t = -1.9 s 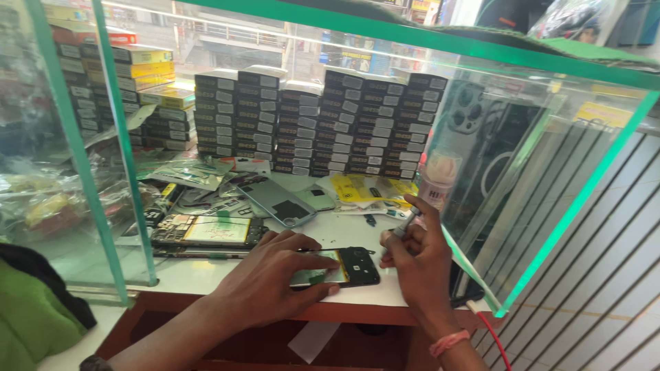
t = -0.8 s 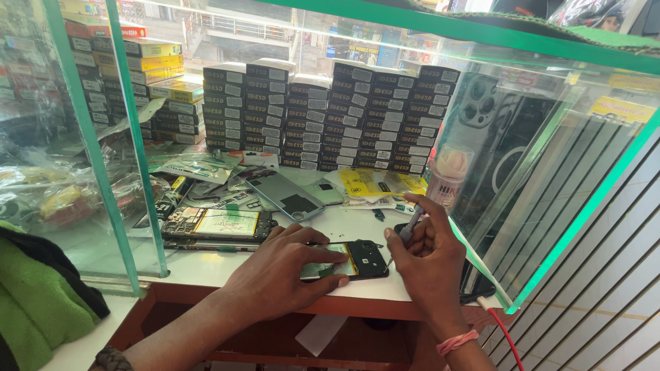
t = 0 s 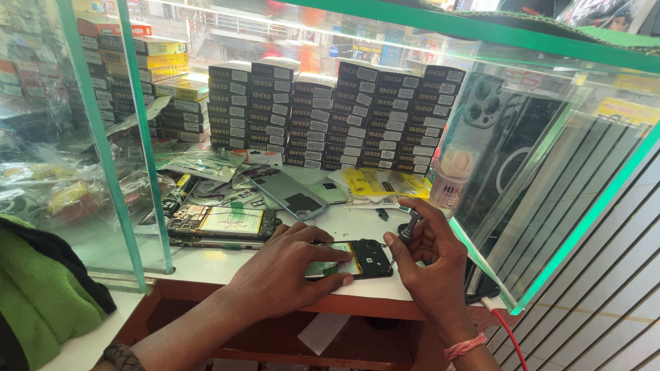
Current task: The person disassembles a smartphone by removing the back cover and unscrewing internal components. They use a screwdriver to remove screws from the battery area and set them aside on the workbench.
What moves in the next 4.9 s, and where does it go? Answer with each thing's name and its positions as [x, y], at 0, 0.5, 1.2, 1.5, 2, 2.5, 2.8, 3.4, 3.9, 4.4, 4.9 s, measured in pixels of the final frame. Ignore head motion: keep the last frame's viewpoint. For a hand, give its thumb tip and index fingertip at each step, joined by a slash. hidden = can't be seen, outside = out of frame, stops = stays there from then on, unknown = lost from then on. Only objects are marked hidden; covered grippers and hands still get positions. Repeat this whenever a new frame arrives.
right hand: [387, 240]/[402, 201] [394, 242]/[408, 205] [388, 239]/[406, 198] [386, 242]/[391, 202] [399, 238]/[413, 203] [402, 250]/[414, 205] [404, 245]/[422, 204] [395, 249]/[414, 205] [401, 240]/[424, 195] [398, 240]/[426, 194] [397, 244]/[427, 193]

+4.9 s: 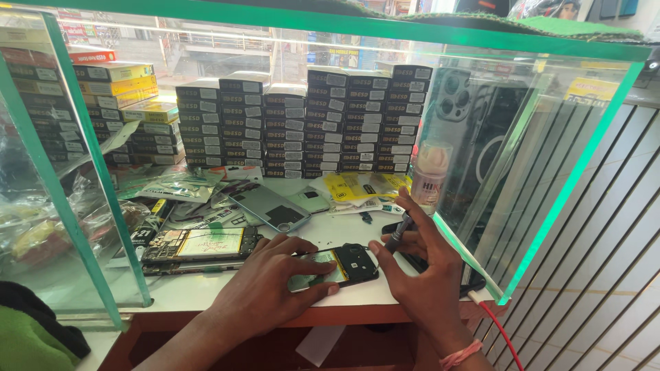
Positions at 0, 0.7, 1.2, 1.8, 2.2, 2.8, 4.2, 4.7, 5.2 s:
left hand: [331, 292]/[332, 265] [330, 291]/[331, 266] [329, 291]/[331, 266] [330, 292]/[331, 267] [329, 292]/[330, 267] [360, 284]/[359, 263] [348, 295]/[338, 260] [335, 299]/[342, 271] [336, 300]/[344, 273]
right hand: [379, 249]/[403, 195] [377, 248]/[404, 196] [391, 248]/[409, 192] [385, 244]/[409, 194] [405, 244]/[407, 190] [381, 245]/[399, 199] [391, 229]/[421, 191] [379, 237]/[405, 193] [378, 236]/[400, 195]

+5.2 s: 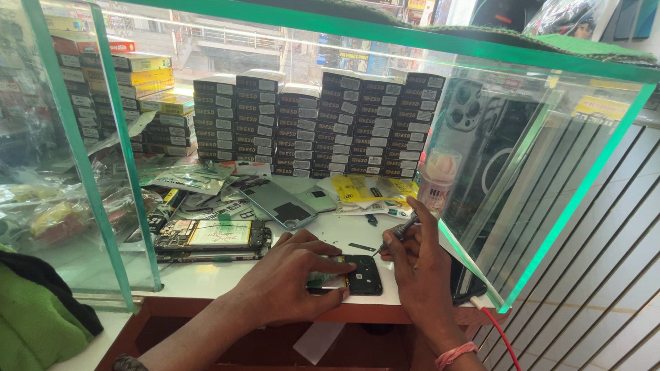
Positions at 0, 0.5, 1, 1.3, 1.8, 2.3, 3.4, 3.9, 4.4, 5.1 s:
small gray precision screwdriver: [396, 234] [393, 235] [392, 236] [393, 235] [394, 236] [395, 236] [385, 223] [380, 221] [386, 224] [386, 223]
right hand: [387, 237]/[411, 199] [380, 241]/[396, 204] [378, 244]/[392, 208] [381, 242]/[398, 204] [381, 243]/[402, 204] [382, 243]/[403, 202] [371, 229]/[383, 191] [369, 234]/[378, 192] [375, 236]/[387, 190] [374, 235]/[385, 190]

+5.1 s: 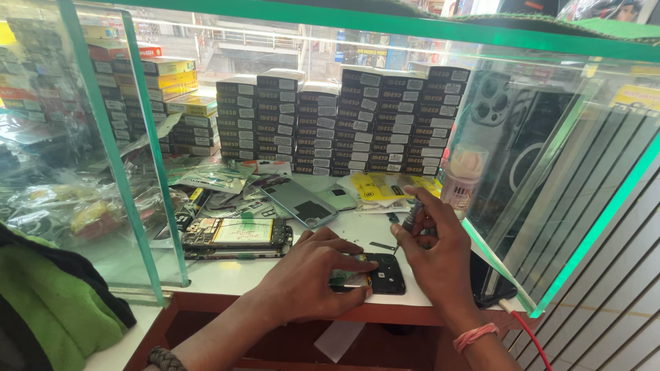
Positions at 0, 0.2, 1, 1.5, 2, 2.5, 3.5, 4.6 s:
right hand: [395, 233]/[407, 187] [407, 236]/[408, 184] [393, 233]/[411, 178] [404, 235]/[418, 172] [391, 235]/[418, 176] [411, 233]/[416, 175] [409, 239]/[419, 179] [402, 233]/[422, 180]

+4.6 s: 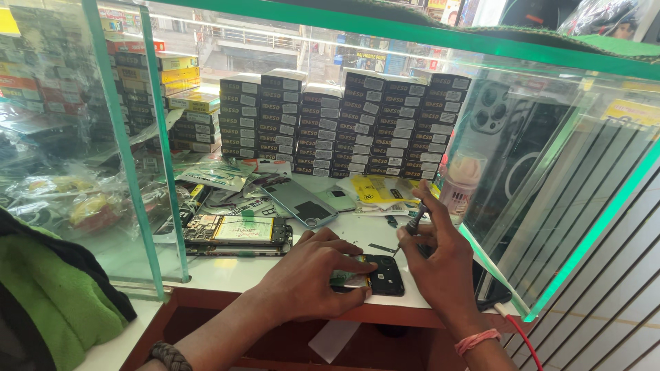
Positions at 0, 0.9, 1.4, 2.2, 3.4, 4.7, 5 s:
small gray precision screwdriver: [411, 225] [414, 225] [412, 227] [412, 225] [439, 223] stops
left hand: [364, 297]/[371, 271] [365, 297]/[372, 269] [365, 296]/[372, 269] [366, 288]/[365, 269] [392, 258]/[387, 254] [358, 251]/[369, 251] [372, 261]/[399, 272]
right hand: [403, 235]/[424, 184] [407, 233]/[426, 190] [418, 233]/[425, 187] [405, 236]/[424, 189] [427, 221]/[463, 192] [421, 223]/[455, 194] [428, 221]/[464, 195]

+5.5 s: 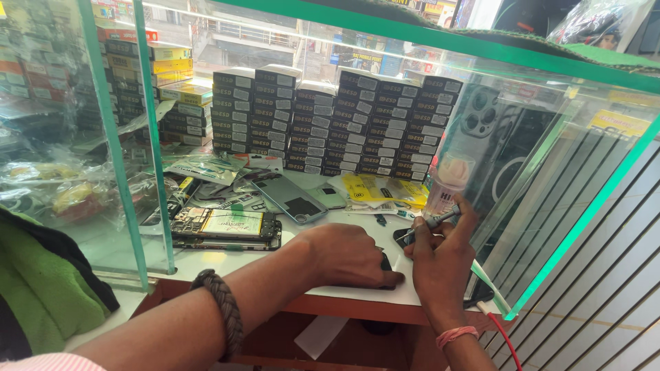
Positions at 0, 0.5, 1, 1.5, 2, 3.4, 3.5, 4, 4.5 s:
black smartphone with exposed battery: [340, 270] [341, 268] [340, 269] [333, 266] [336, 268] [346, 209] [351, 204] [354, 214] [349, 214]
small gray precision screwdriver: [430, 222] [431, 223] [430, 221] [422, 221] [414, 221] [377, 236] hidden hidden hidden
left hand: [370, 276]/[391, 278] [366, 278]/[399, 280] [366, 276]/[399, 279] [341, 236]/[373, 213] [337, 290]/[342, 253] [351, 235]/[329, 185] [362, 231]/[333, 180] [358, 202]/[367, 151] [340, 201]/[353, 152]
right hand: [419, 221]/[455, 196] [416, 222]/[453, 198] [416, 224]/[452, 198] [410, 224]/[454, 191] [406, 229]/[402, 217] [392, 220]/[386, 221] [371, 220]/[362, 223] [357, 215]/[355, 190] [351, 217]/[353, 188]

